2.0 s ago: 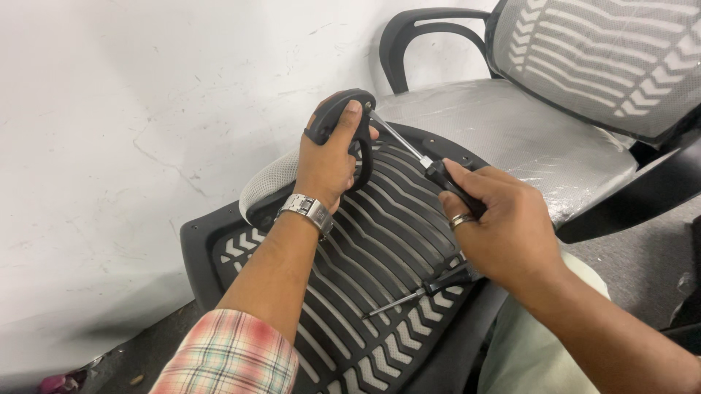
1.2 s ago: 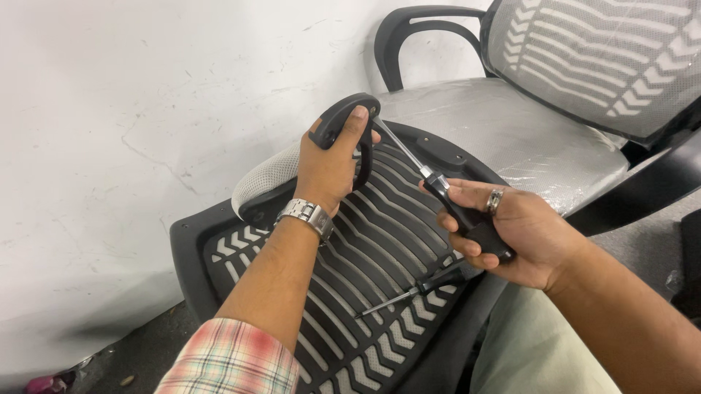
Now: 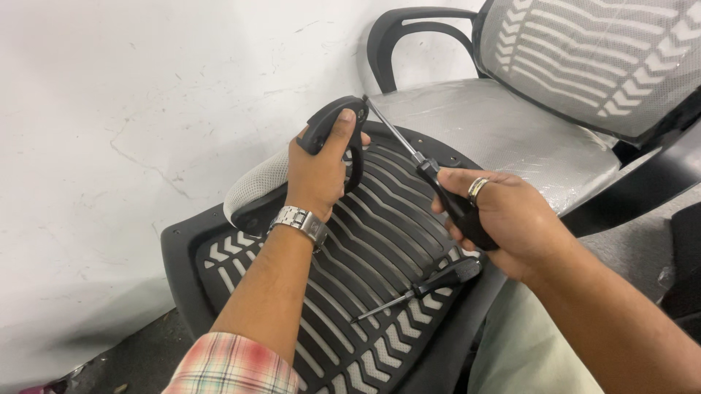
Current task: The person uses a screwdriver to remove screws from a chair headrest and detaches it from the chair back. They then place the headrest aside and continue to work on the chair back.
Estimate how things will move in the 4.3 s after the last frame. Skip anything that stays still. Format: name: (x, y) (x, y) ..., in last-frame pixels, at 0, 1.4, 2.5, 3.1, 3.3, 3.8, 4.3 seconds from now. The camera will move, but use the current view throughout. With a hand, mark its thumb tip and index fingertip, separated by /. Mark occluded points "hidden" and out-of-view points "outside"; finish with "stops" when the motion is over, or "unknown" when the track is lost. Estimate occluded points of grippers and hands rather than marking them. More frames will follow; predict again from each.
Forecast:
grey mesh headrest with black bracket: (285, 181) (263, 190) (270, 193) (263, 188) (260, 178) (277, 166) (274, 169)
black-handled flathead screwdriver: (432, 175) (451, 241) (453, 248) (455, 234) (458, 230) (455, 196) (454, 193)
small metal screw: (365, 101) hidden hidden hidden hidden (391, 107) (392, 111)
left hand: (352, 107)/(358, 122) (406, 163)/(385, 184) (413, 169)/(394, 181) (409, 149)/(380, 157) (406, 143)/(385, 170) (384, 88)/(384, 116) (386, 91)/(387, 114)
right hand: (451, 172)/(438, 193) (464, 230)/(439, 252) (464, 240)/(437, 256) (472, 231)/(442, 244) (477, 224)/(445, 239) (483, 196)/(444, 206) (480, 201)/(457, 217)

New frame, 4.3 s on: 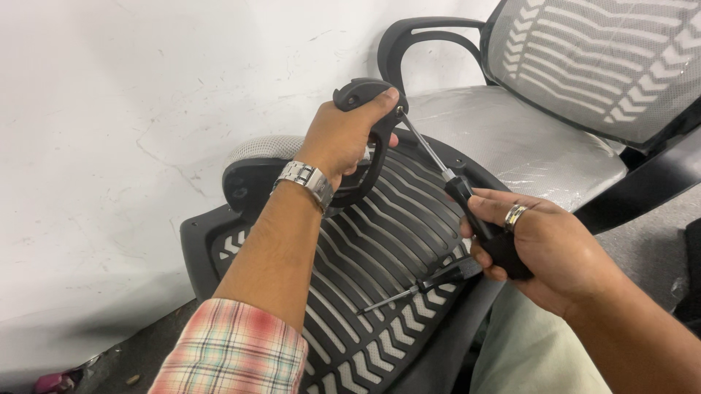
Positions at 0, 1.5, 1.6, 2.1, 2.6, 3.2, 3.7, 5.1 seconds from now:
grey mesh headrest with black bracket: (285, 166) (290, 175) (290, 175) (290, 176) (291, 177) (286, 176) (285, 177) (292, 179)
black-handled flathead screwdriver: (460, 192) (454, 184) (455, 183) (462, 181) (460, 165) (456, 172) (448, 181) (468, 168)
left hand: (394, 91)/(395, 113) (391, 94)/(392, 111) (392, 93)/(394, 112) (391, 94)/(393, 108) (383, 93)/(388, 114) (386, 95)/(388, 119) (382, 94)/(386, 118) (384, 84)/(391, 132)
right hand: (486, 200)/(463, 216) (476, 188)/(447, 206) (476, 181)/(442, 199) (481, 182)/(450, 197) (467, 191)/(475, 162) (472, 181)/(451, 189) (472, 189)/(450, 212) (480, 197)/(483, 164)

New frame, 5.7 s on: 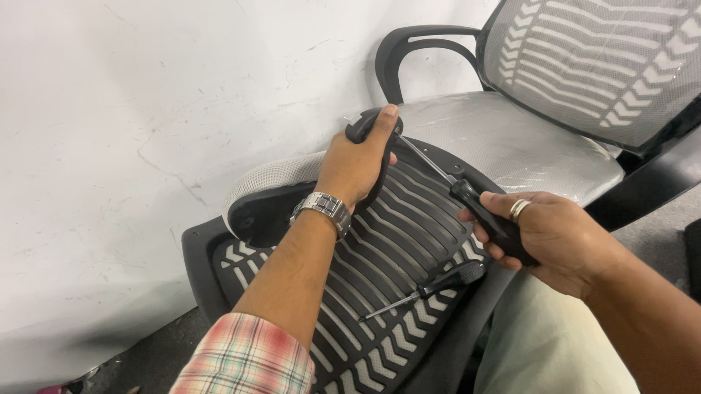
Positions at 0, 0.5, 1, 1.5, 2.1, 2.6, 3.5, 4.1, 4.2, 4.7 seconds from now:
grey mesh headrest with black bracket: (294, 192) (297, 195) (301, 179) (351, 121) (351, 158) (363, 143) (353, 126) (340, 131) (337, 129) (338, 125)
black-handled flathead screwdriver: (464, 193) (465, 188) (477, 192) (491, 200) (505, 206) (499, 220) (521, 227) (488, 248) stops
small metal screw: (399, 131) (397, 132) (435, 166) (473, 200) (483, 211) (479, 224) (432, 223) (431, 213) stops
left hand: (394, 109)/(393, 147) (390, 106)/(391, 139) (403, 126)/(396, 128) (441, 212)/(460, 184) (428, 260)/(448, 213) (386, 189)/(418, 189) (350, 164)/(376, 175) (348, 168)/(369, 176) (346, 167)/(367, 173) (347, 163)/(370, 169)
right hand: (484, 193)/(465, 220) (465, 210)/(485, 202) (488, 198)/(469, 212) (467, 213)/(475, 218) (479, 226)/(484, 225) (472, 233)/(476, 236) (490, 226)/(481, 211) (481, 246)/(470, 232) (478, 244)/(469, 221) (473, 242)/(478, 229)

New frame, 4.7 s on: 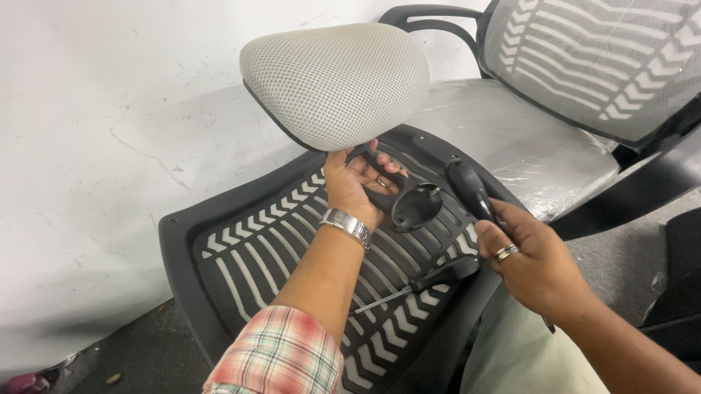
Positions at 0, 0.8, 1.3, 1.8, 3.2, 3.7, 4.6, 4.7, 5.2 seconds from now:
grey mesh headrest with black bracket: (340, 96) (345, 98) (345, 101) (348, 98) (338, 91) (347, 81) (414, 98) (417, 99) (406, 142)
black-handled flathead screwdriver: (493, 228) (489, 235) (497, 227) (489, 236) (484, 229) (516, 220) (506, 196) (495, 191) (530, 183)
left hand: (347, 139)/(372, 145) (348, 138)/(375, 147) (346, 142)/(373, 152) (349, 140)/(374, 151) (343, 131)/(371, 141) (352, 125)/(377, 137) (404, 127)/(396, 149) (413, 125)/(400, 146) (468, 162)/(460, 174)
right hand: (476, 226)/(482, 213) (468, 227)/(473, 223) (465, 222)/(472, 221) (464, 235)/(462, 245) (491, 244)/(485, 277) (503, 238)/(512, 274) (481, 217)/(466, 212) (467, 213)/(461, 215) (496, 181)/(494, 202)

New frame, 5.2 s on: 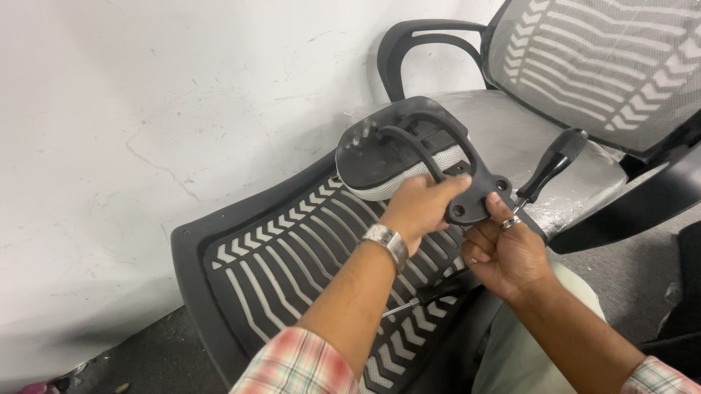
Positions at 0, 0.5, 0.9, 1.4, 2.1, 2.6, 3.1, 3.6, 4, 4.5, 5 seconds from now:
grey mesh headrest with black bracket: (405, 155) (410, 156) (405, 158) (410, 161) (453, 170) (551, 255) (654, 328) outside outside outside outside
black-handled flathead screwdriver: (526, 197) (528, 216) (538, 184) (544, 183) (546, 177) stops
left hand: (465, 176)/(458, 187) (446, 237)/(451, 236) (432, 184)/(426, 187) (419, 171)/(425, 166) (463, 182)/(477, 176) (514, 238)/(534, 257) (641, 279)/(623, 310) outside outside outside outside
right hand: (492, 194)/(491, 215) (492, 213)/(502, 237) (542, 191)/(514, 201) (549, 206)/(553, 195) (541, 146)/(513, 157) (644, 263)/(610, 259) outside/(675, 348) outside outside outside outside

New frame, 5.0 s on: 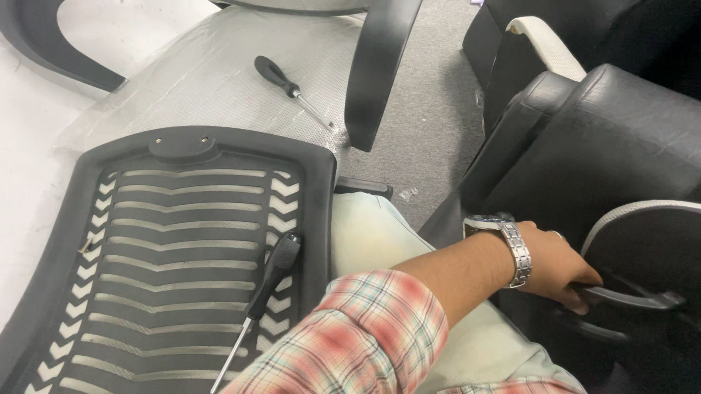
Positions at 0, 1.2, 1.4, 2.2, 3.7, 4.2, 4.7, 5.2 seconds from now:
black-handled Phillips screwdriver: (255, 310) (307, 253) (313, 245) (240, 104) outside outside (54, 286) (56, 280)
black slatted chair back: (181, 274) (181, 274) (181, 274) (193, 305) outside (12, 369) outside outside
left hand: (587, 318)/(599, 290) (239, 228)/(260, 223) (193, 246)/(231, 239) outside outside outside/(217, 389) outside outside/(149, 381)
right hand: (664, 250)/(638, 244) (318, 268)/(286, 245) (310, 258)/(285, 246) (225, 146)/(235, 117) outside outside (10, 368)/outside (23, 362)/(24, 328)

